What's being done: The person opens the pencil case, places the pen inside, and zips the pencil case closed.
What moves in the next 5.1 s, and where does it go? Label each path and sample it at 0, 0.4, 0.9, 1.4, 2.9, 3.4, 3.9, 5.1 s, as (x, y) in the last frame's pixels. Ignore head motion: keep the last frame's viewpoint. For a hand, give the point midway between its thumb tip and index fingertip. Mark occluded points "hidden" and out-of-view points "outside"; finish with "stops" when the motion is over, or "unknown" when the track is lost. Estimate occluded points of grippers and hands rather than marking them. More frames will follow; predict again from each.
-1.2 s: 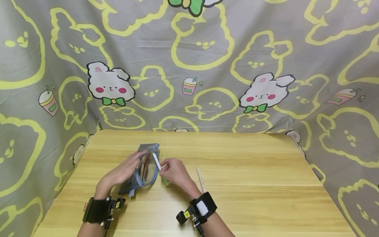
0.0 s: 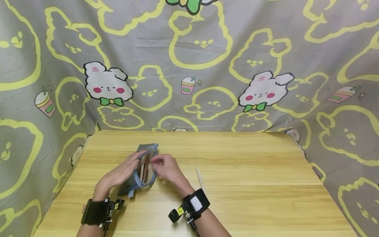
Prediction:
beige pen: (201, 182) (201, 182) (201, 182) (201, 182) (199, 182) (198, 174) (195, 172) (168, 168)
right hand: (154, 164) (168, 165) (183, 165) (200, 164) (205, 180) (205, 178) (200, 175) (174, 171)

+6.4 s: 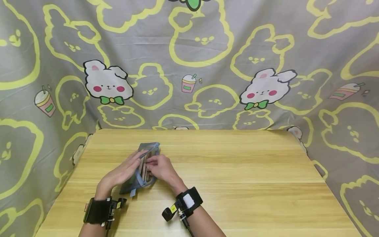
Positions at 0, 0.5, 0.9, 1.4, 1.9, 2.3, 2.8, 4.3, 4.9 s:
left hand: (146, 155) (148, 156) (151, 157) (151, 155) (150, 148) (156, 145) (160, 146) (156, 149) (157, 149)
right hand: (150, 164) (163, 160) (170, 157) (165, 150) (163, 150) (165, 148) (166, 148) (166, 149) (165, 153)

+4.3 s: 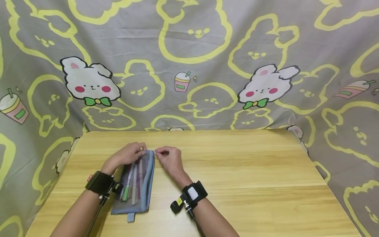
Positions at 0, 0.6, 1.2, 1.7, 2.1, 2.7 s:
right hand: (159, 153) (158, 159) (158, 161) (155, 179) (151, 196) (156, 213)

